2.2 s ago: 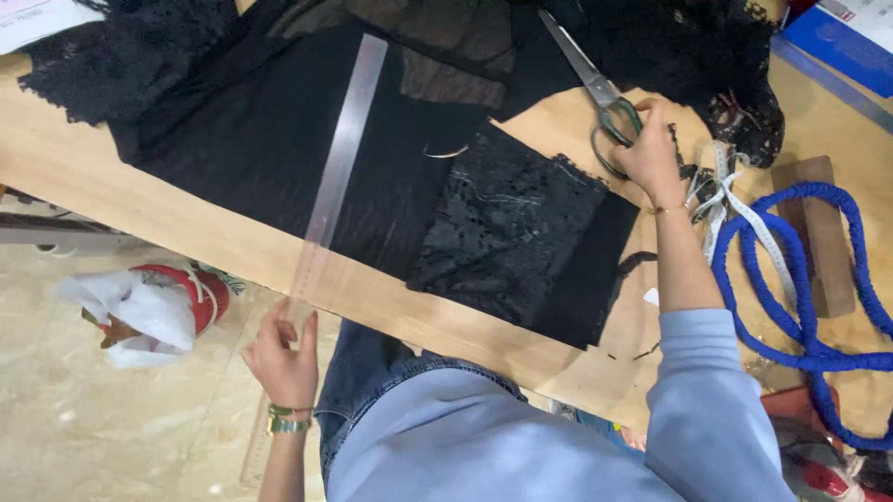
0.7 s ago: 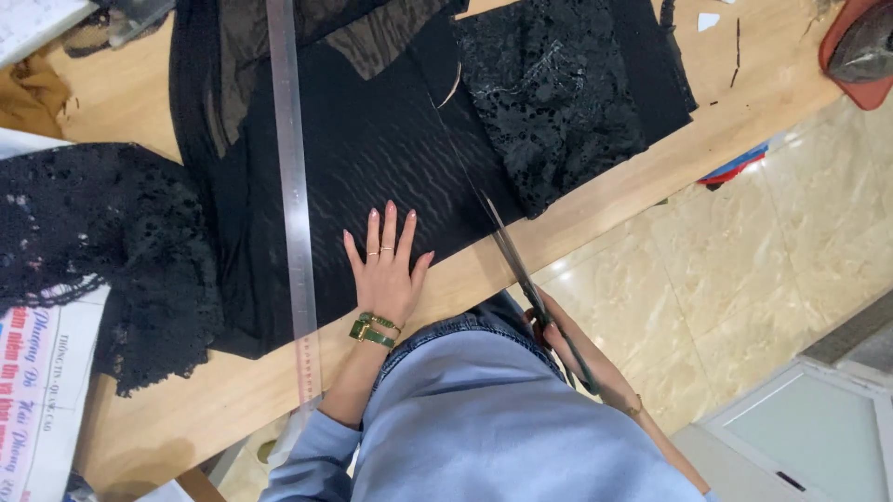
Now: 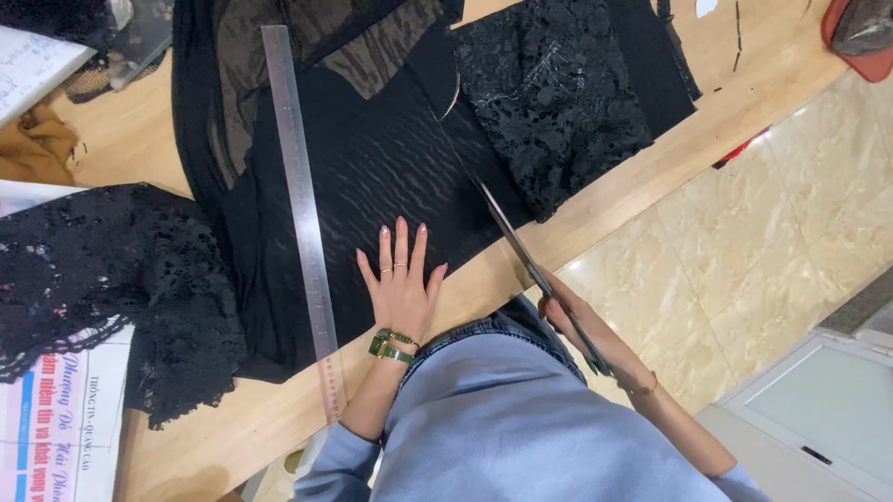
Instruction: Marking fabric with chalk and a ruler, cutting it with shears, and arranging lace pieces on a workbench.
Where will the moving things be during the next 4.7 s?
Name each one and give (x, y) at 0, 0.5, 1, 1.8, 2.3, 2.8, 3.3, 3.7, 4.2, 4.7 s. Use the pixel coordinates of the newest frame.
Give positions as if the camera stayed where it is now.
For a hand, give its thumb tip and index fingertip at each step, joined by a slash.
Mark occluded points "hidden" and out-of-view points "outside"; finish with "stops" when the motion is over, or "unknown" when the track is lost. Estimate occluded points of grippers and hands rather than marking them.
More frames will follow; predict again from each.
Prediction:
green-handled tailor's shears: (539, 279) (530, 266) (517, 244) (507, 232) (505, 233) (515, 229) (595, 214) (737, 110) (750, 32) (727, 27)
right hand: (548, 295)/(534, 265) (534, 277)/(524, 252) (512, 249)/(508, 229) (499, 236)/(495, 219) (505, 236)/(494, 222) (521, 243)/(498, 231) (606, 232)/(583, 202) (719, 133)/(734, 100) (735, 75)/(763, 24) (721, 84)/(746, 25)

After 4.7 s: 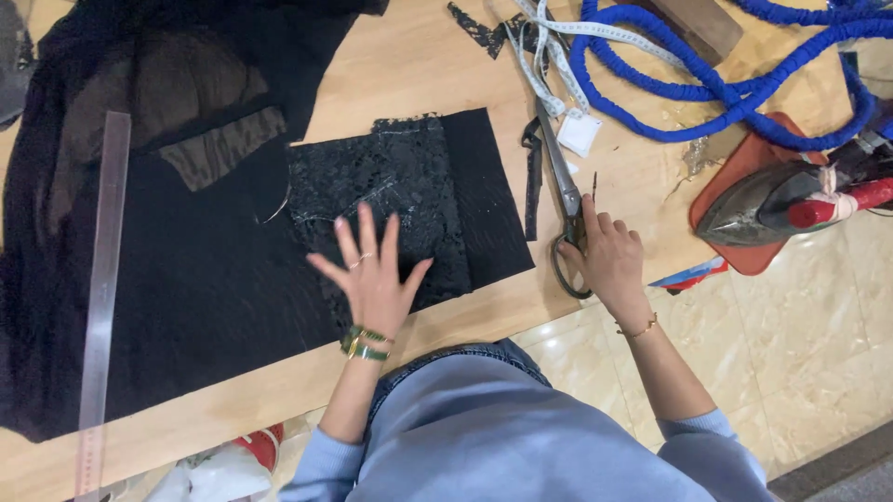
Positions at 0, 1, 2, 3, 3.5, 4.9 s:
smaller black lace piece: (380, 216) (379, 209) (389, 222) (375, 239) (374, 234) (406, 229)
cut plain black fabric panel: (488, 195) (488, 195) (496, 182) (473, 207) stops
left hand: (427, 260)/(395, 216) (385, 273)/(334, 247) (368, 290)/(342, 270) (326, 314)/(324, 287) (397, 301)/(391, 296) (352, 299)/(324, 283)
right hand: (558, 248)/(587, 200) (386, 303)/(380, 269) (464, 292)/(466, 260) (559, 250)/(562, 253) (476, 269)/(473, 266) (582, 247)/(586, 238)

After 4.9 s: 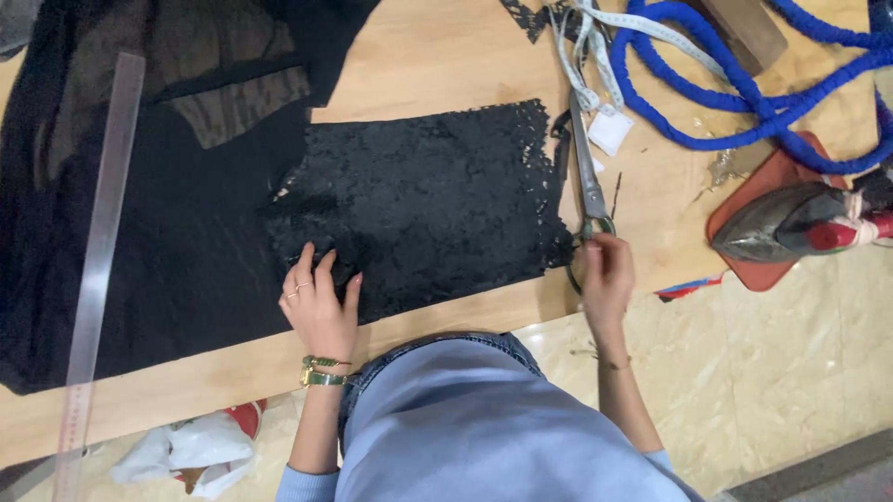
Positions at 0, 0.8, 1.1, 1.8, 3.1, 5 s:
green-handled tailor's shears: (592, 198) (609, 189) stops
smaller black lace piece: (419, 209) (426, 205) (422, 205) (429, 192) (429, 207) (762, 5)
cut plain black fabric panel: (497, 194) (497, 194) (497, 194) (497, 194) hidden (426, 205)
left hand: (359, 275)/(333, 256) (424, 317)/(411, 282) (393, 317)/(397, 300) (346, 301)/(352, 297) (345, 318)/(351, 314) (376, 272)/(330, 255)
right hand: (595, 245)/(600, 237) (610, 212)/(619, 195) (569, 265)/(565, 243) (592, 222)/(590, 215) (586, 248)/(582, 238) (836, 15)/outside

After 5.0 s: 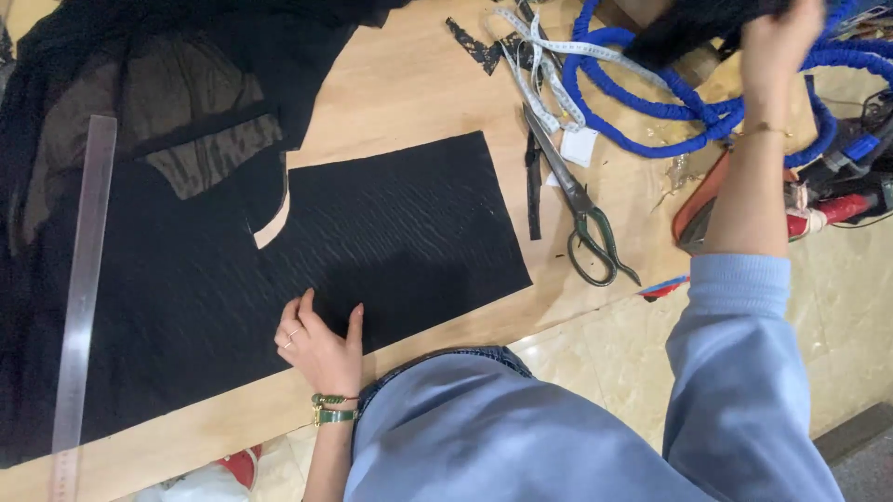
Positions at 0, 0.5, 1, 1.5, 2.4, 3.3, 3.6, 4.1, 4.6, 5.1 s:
long clear ruler: (81, 314) (81, 314) (81, 314) (81, 314) outside outside stops
smaller black lace piece: (691, 25) (676, 62) stops
cut plain black fabric panel: (398, 237) (422, 217) (652, 34) (626, 66) hidden hidden hidden hidden hidden hidden
large sheer black fabric: (139, 237) (139, 237) (139, 237) (139, 237) (201, 240) (227, 230) (242, 227) (248, 203) (237, 209) (224, 208)
left hand: (356, 306)/(308, 294) (422, 281)/(421, 283) outside (195, 440)/(174, 433) outside (174, 396)/(132, 367) (113, 309)/(89, 283) (39, 149)/(12, 112) (99, 260)/(65, 256) (60, 254)/(38, 257)
right hand: (750, 34)/outside (447, 281)/(430, 224) (734, 39)/(723, 23) (533, 112)/(542, 74) (245, 248)/(238, 204) (289, 127)/(284, 97) (342, 94)/(339, 60) (370, 57)/(379, 26) (275, 120)/(277, 110) (254, 124)/(259, 118)

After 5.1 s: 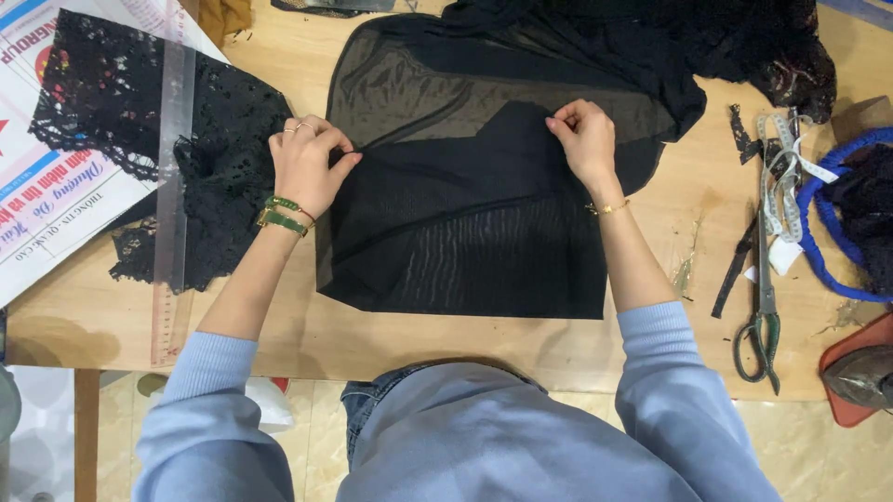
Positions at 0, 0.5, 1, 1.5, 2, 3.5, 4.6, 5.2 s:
long clear ruler: (174, 181) (174, 181) (174, 181) (174, 181) (174, 181) (174, 181) (70, 279) (120, 264)
larger chalk-marked black lace piece: (174, 142) (174, 142) (174, 142) (174, 142) (174, 142) (174, 142) (187, 160) (441, 271)
large sheer black fabric: (467, 174) (469, 170) (471, 169) (480, 168) (483, 181) (484, 157) stops
left hand: (355, 160)/(344, 155) (351, 112)/(344, 105) (367, 95)/(352, 69) (455, 229)/(444, 185) (466, 282)/(457, 238) (275, 280)/(223, 266) (111, 295)/(64, 293) (336, 251)/(300, 218)
right hand: (551, 122)/(558, 119) (576, 94)/(584, 79) (610, 133)/(624, 110) (590, 168)/(602, 140) (579, 188)/(591, 158) (624, 207)/(630, 173) (242, 179)/(228, 165) (555, 208)/(549, 220)

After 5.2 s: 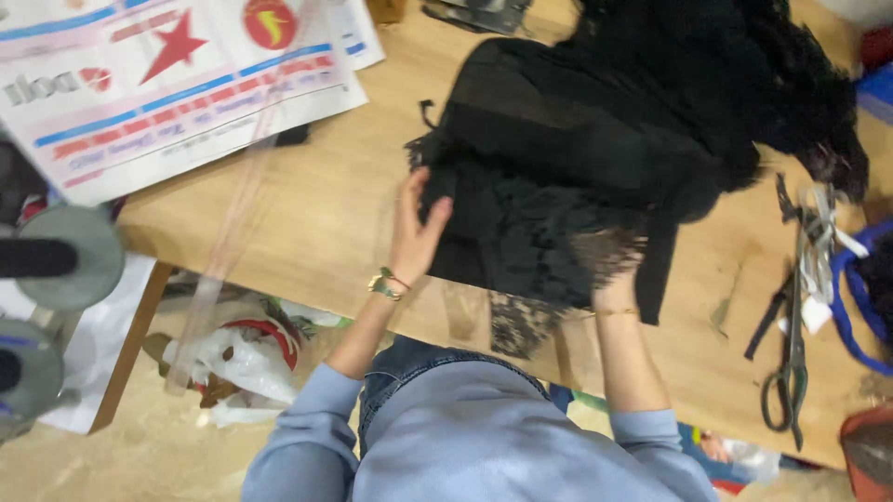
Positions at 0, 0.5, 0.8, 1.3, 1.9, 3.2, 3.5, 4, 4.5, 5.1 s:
larger chalk-marked black lace piece: (523, 244) (561, 233) (552, 262) (521, 307) (639, 276) (571, 273) (586, 271) (670, 305) (753, 117) (582, 213)
left hand: (444, 202)/(419, 169) (504, 207)/(519, 172) (491, 189)/(488, 188) (601, 295)/(568, 274) (517, 370)/(521, 301) (484, 227)/(467, 211) (499, 225)/(482, 231) (509, 207)/(524, 211) (543, 15)/outside (448, 242)/(433, 227)
right hand: (636, 206)/(630, 213) (642, 257)/(626, 259) (632, 269)/(612, 281) (524, 331)/(521, 293) (681, 346)/(674, 327) (658, 349)/(659, 355) (710, 359)/(708, 347) outside/(861, 325) outside (691, 289)/(704, 280)

